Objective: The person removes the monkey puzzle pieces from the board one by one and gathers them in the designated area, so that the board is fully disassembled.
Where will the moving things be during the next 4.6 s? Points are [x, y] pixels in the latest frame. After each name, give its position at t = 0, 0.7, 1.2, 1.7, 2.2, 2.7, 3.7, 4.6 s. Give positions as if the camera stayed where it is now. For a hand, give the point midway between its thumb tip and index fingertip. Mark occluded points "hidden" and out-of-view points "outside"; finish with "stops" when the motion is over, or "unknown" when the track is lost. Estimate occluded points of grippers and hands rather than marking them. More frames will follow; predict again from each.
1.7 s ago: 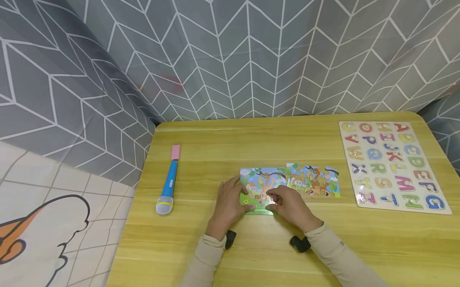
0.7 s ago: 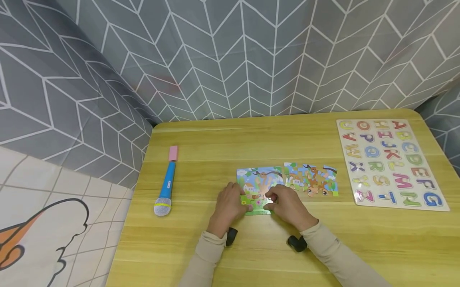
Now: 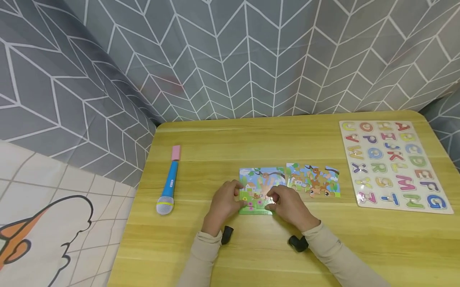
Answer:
green puzzle piece with yellow flower: [247, 199] [246, 201] [247, 201] [254, 198] [282, 197] [294, 198] [291, 197] hidden
right hand: [264, 205] [250, 203] [250, 203] [261, 198] [288, 192] [299, 194] [294, 194] [271, 202]

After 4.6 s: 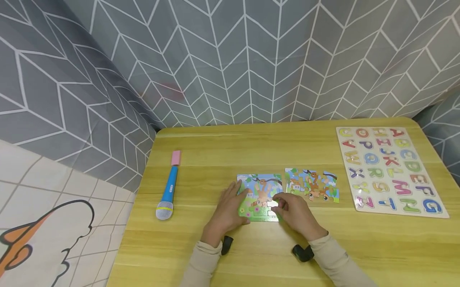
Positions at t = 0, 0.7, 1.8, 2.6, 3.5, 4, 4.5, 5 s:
green puzzle piece with pink flower: [260, 210] [260, 210] [259, 211] [260, 212] [307, 209] [312, 208] [314, 209] [316, 210]
left hand: [247, 206] [260, 208] [251, 206] unknown
right hand: [271, 206] [271, 207] [263, 211] [261, 212] [312, 203] [318, 200] [295, 202] [273, 211]

